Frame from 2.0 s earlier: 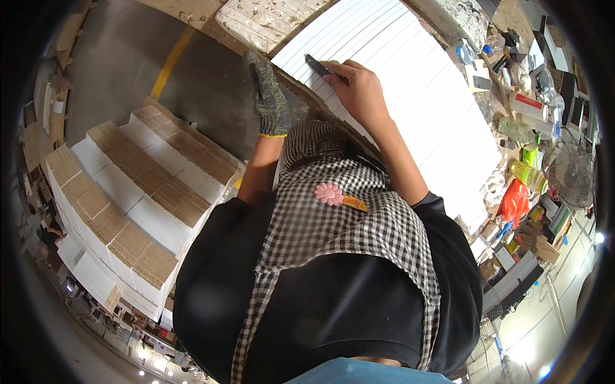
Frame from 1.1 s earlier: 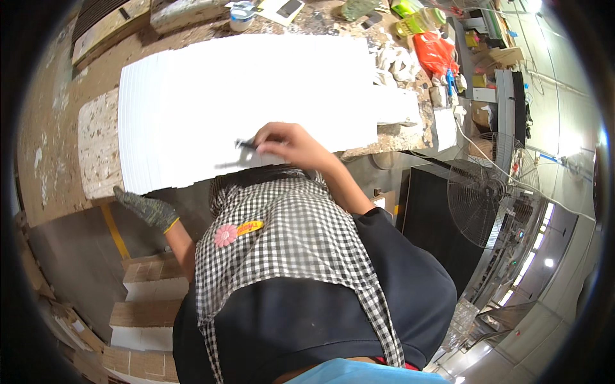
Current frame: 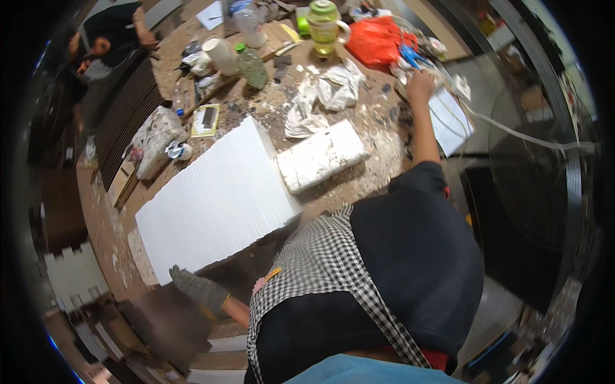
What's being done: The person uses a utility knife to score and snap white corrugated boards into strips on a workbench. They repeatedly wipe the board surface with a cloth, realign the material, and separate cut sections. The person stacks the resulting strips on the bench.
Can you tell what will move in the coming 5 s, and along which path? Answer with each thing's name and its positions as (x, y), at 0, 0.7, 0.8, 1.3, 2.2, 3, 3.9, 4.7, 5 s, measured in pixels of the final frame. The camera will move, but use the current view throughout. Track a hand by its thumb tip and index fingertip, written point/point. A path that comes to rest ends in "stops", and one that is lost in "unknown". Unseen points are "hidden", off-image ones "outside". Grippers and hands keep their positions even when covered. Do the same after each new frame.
white cloth rag: (323, 95) (267, 165) (266, 185) (213, 117) (242, 278) (193, 241) stops
small reddish plastic cup: (136, 155) (136, 155) (136, 155) (136, 155) (136, 155) (136, 155) (136, 155) (137, 148) (135, 130)
left hand: (180, 276)/(172, 268) (230, 241)/(224, 234) (226, 244)/(220, 236) (216, 268)/(210, 263) (205, 273)/(196, 268) (214, 239)/(187, 237) (175, 242)/(153, 236) (199, 242)/(181, 228) (210, 240)/(194, 228)
right hand: (406, 74)/(411, 70) (278, 191)/(258, 187) (268, 210)/(251, 212) (211, 104)/(206, 91) (243, 268)/(229, 273) (203, 240)/(194, 234) (216, 197)/(210, 194) (139, 158)/(133, 136) (136, 139)/(137, 116)

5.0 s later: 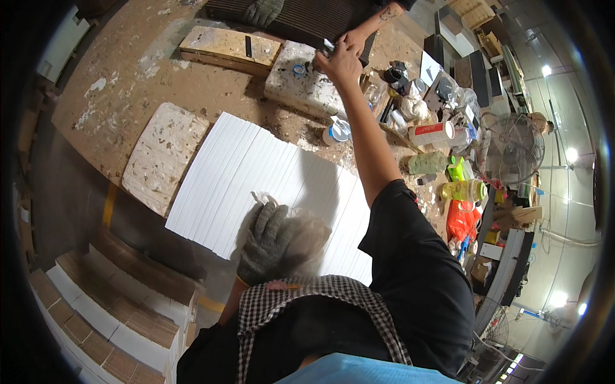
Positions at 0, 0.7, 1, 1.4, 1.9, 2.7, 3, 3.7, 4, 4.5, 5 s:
small reddish plastic cup: (329, 52) (336, 71) (336, 71) hidden hidden hidden hidden hidden hidden hidden hidden
blue bottle cap with white putty: (299, 70) (284, 76) (271, 228) (302, 225) (308, 232) (310, 229) (311, 231) (310, 230) (308, 230) (308, 231) (302, 226)
putty-stained metal blade: hidden (297, 81) (288, 239) (326, 234) (324, 241) (329, 240) (327, 240) (325, 240) (329, 242) (327, 244) (330, 240)
left hand: (300, 250)/(291, 222) (277, 242)/(268, 219) (261, 228)/(262, 205) (286, 231)/(294, 205) (297, 239)/(301, 211) (300, 237)/(304, 208) (301, 236)/(305, 211) (299, 236)/(304, 211) (299, 234)/(304, 211) (298, 238)/(304, 213) (292, 232)/(296, 207)
right hand: (312, 54)/(338, 42) (279, 91)/(285, 85) (283, 244)/(273, 218) (333, 252)/(334, 238) (337, 252)/(332, 243) (336, 254)/(336, 239) (334, 250)/(332, 235) (333, 248)/(330, 234) (336, 248)/(333, 234) (333, 249)/(329, 235) (331, 248)/(330, 232)

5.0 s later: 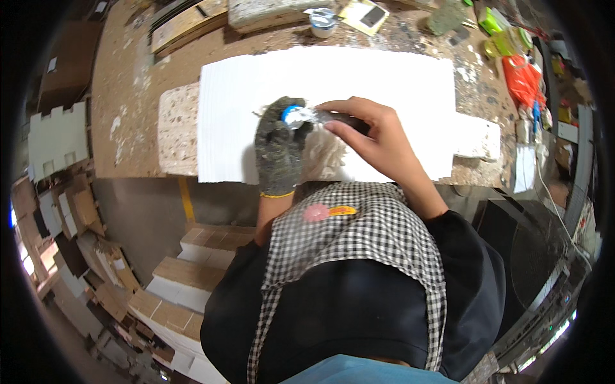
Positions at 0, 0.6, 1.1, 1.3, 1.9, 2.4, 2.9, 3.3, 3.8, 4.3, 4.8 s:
putty-stained metal blade: (327, 117) (379, 65) (373, 60) (372, 61) (372, 60) (373, 61) (381, 60) (378, 59) (377, 56) (371, 61) (370, 58)
left hand: (280, 125)/(286, 101) (292, 115)/(296, 98) (280, 122)/(289, 107) stops
right hand: (332, 127)/(323, 109) (381, 70)/(379, 60) (379, 65)/(378, 57) (379, 65)/(377, 57) (381, 66)/(378, 57) (380, 67)/(377, 58) (384, 59)/(383, 56) (382, 61)/(381, 57) (386, 65)/(382, 57) (386, 68)/(378, 58) (381, 61)/(385, 62)

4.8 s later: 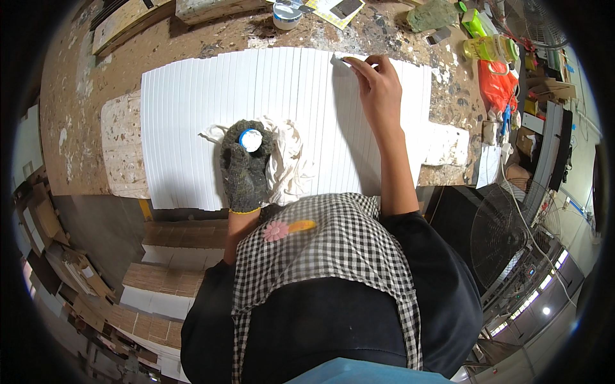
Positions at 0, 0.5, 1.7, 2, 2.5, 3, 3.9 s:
putty-stained metal blade: (341, 60) (343, 61) (353, 59) (352, 62) (354, 61) (357, 58) (330, 64)
right hand: (354, 66)/(357, 66) (358, 69)/(351, 60) (358, 61)/(357, 57) (358, 62)/(357, 58) (360, 63)/(359, 59) (360, 60)/(359, 55) (333, 76)/(326, 69)

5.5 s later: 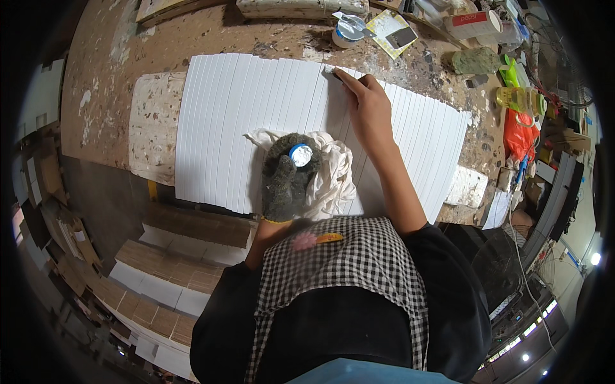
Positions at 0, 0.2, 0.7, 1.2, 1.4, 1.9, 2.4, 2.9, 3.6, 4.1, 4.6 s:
putty-stained metal blade: (332, 72) (332, 68) (345, 73) (342, 74) (345, 76) (344, 74) (348, 71) (331, 68) stops

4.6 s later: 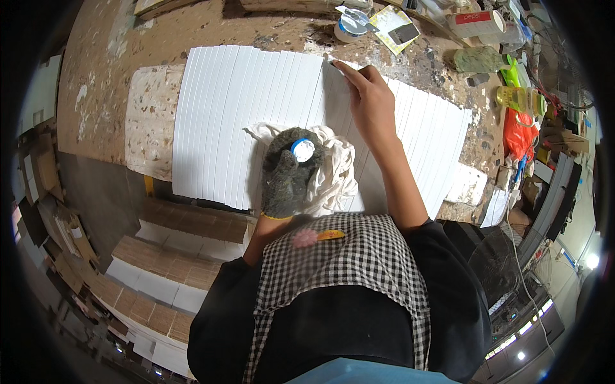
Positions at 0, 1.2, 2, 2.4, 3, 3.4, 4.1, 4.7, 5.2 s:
blue bottle cap with white putty: (303, 150) (303, 149) (294, 142) stops
putty-stained metal blade: (332, 62) (329, 63) (308, 147) (306, 147) (345, 87) (340, 65) stops
left hand: (285, 156)/(294, 131) (283, 157)/(294, 132) (280, 149)/(289, 125) (284, 149)/(288, 125) (277, 145)/(283, 123) stops
right hand: (353, 83)/(337, 64) (349, 81)/(336, 63) (330, 163)/(313, 146) (328, 163)/(311, 145) (353, 101)/(347, 88) (353, 77)/(345, 61) stops

